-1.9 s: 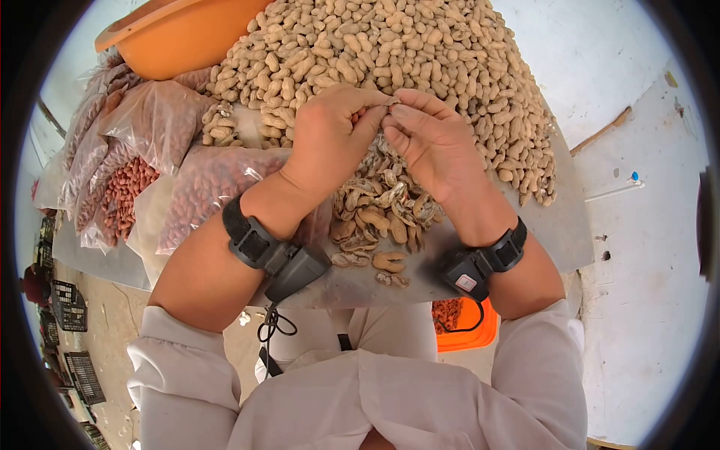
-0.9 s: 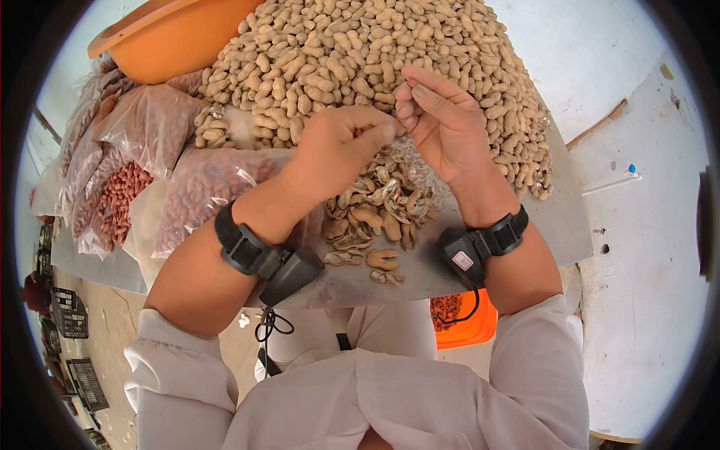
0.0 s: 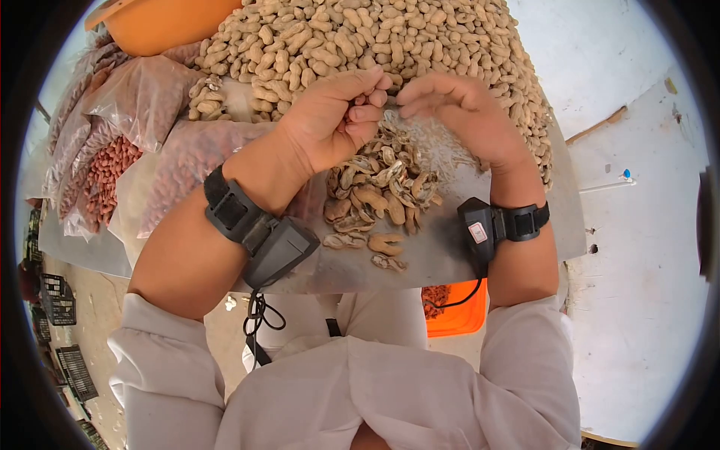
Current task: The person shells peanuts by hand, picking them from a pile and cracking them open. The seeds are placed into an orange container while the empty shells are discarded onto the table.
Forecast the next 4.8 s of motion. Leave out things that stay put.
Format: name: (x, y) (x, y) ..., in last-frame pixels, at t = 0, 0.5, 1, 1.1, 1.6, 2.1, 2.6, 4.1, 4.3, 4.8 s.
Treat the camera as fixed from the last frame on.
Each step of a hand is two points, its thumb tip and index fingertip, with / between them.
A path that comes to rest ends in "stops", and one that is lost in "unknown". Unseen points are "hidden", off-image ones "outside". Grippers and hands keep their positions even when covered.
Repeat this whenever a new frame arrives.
handful of red peanut kernels: (358, 102) (355, 107) (356, 91) (356, 87) (357, 88) (359, 84) (359, 83) (360, 91) (357, 87) (353, 88)
peanut pod: hidden (408, 114) (401, 78) (400, 80) (396, 81) (402, 82) (405, 81) (398, 88) (396, 84) (397, 92)
left hand: (371, 67)/(385, 84) (370, 66)/(391, 83) (390, 85)/(397, 80) (391, 85)/(398, 78) (394, 85)/(395, 82) (392, 77)/(396, 79) (393, 80)/(400, 83) (390, 92)/(392, 77) (392, 86)/(394, 77) (392, 87)/(396, 83)
right hand: (432, 104)/(408, 92) (416, 119)/(410, 111) (415, 88)/(412, 80) (411, 89)/(407, 77) (406, 91)/(401, 87) (412, 78)/(404, 81) (421, 72)/(409, 71) (410, 85)/(397, 75) (410, 84)/(399, 69) (406, 82)/(394, 74)

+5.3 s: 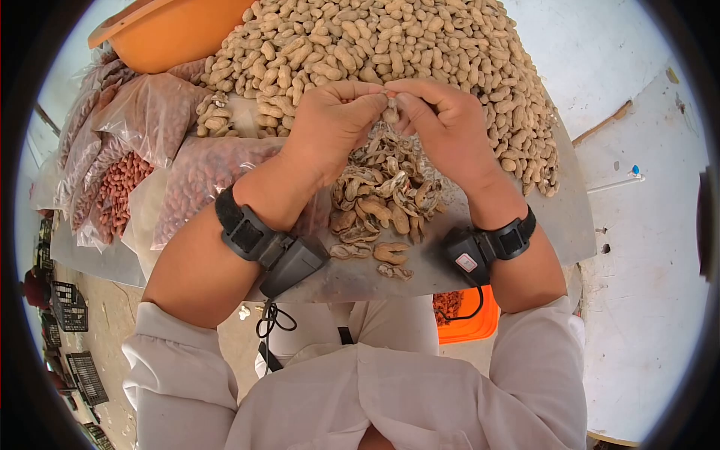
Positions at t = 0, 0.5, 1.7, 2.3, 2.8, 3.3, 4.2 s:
handful of red peanut kernels: hidden hidden (352, 110) (349, 110) (351, 112) (358, 109) (371, 118)
small peanut shell fragment: hidden hidden hidden hidden (398, 147) (400, 107) (408, 123)
left hand: (383, 97)/(390, 96) (403, 118)/(407, 116) (363, 74)/(375, 91) (362, 77)/(373, 88) (365, 78)/(375, 89) (393, 109)/(397, 105) (398, 120)/(401, 117)
right hand: (404, 100)/(392, 91) (426, 81)/(415, 105) (410, 138)/(415, 128) (413, 142)/(408, 140) (405, 136)/(408, 144) (410, 103)/(408, 110) (432, 86)/(423, 92)

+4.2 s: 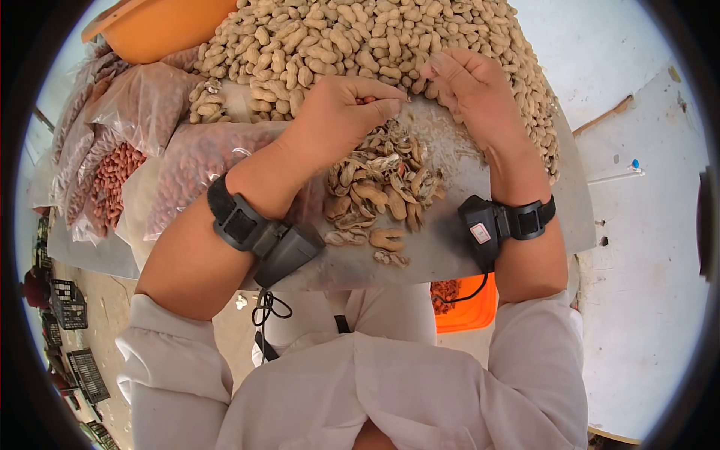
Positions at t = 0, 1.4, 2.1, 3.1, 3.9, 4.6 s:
handful of red peanut kernels: (367, 100) (352, 95) hidden (355, 84) (364, 87) (345, 74)
peanut pod: hidden (417, 88) (407, 79) (390, 82) (399, 82) hidden
left hand: (395, 102)/(398, 99) (364, 66)/(373, 75) (377, 70)/(385, 76) (384, 84)/(386, 80) (386, 86)/(391, 73) (383, 70)/(393, 66)
right hand: (431, 68)/(421, 74) (424, 101)/(412, 85) (419, 69)/(419, 65) (393, 92)/(393, 92) (407, 71)/(395, 72) (430, 71)/(423, 71)

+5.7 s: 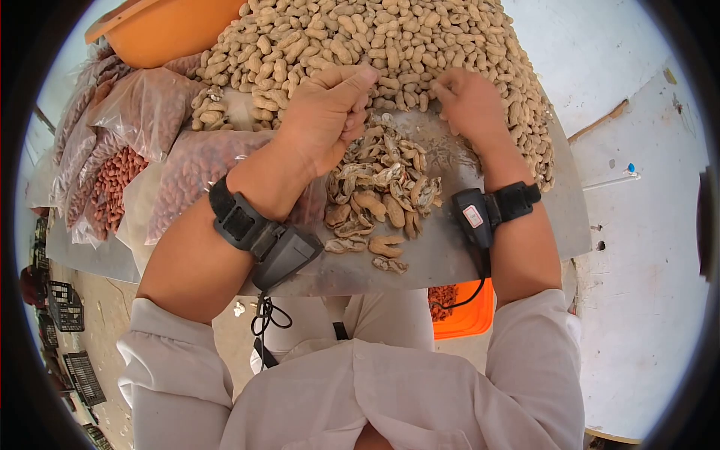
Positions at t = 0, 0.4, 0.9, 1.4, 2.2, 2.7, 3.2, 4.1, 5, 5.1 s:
peanut pod: (435, 88) (403, 81) (391, 87) (384, 86) (387, 88) (385, 88) (383, 94) (390, 87) stops
left hand: (370, 71)/(378, 78) (395, 95)/(393, 86) (395, 93)/(393, 87) (386, 94)/(391, 92) (385, 88)/(389, 92) (381, 89)/(389, 94) (385, 80)/(388, 94) (376, 75)/(385, 83) (389, 93)/(392, 79) (387, 92)/(389, 80)
right hand: (438, 90)/(441, 87) (417, 77)/(405, 72) (411, 86)/(402, 78) (396, 96)/(377, 70) (394, 88)/(371, 79) (395, 87)/(378, 80) (392, 93)/(374, 76) (409, 82)/(391, 67) (405, 76)/(393, 86) (404, 75)/(391, 88)

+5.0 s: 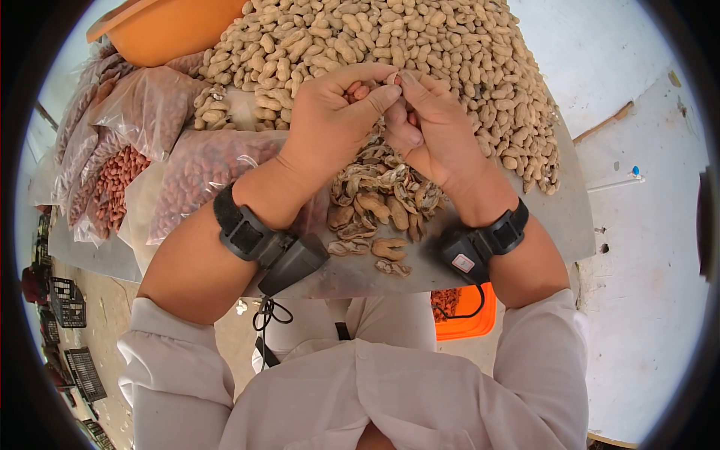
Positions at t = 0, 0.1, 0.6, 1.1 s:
right hand: (410, 77)/(397, 86) (409, 76)/(395, 89) (404, 91)/(390, 93) (407, 95)/(394, 92)

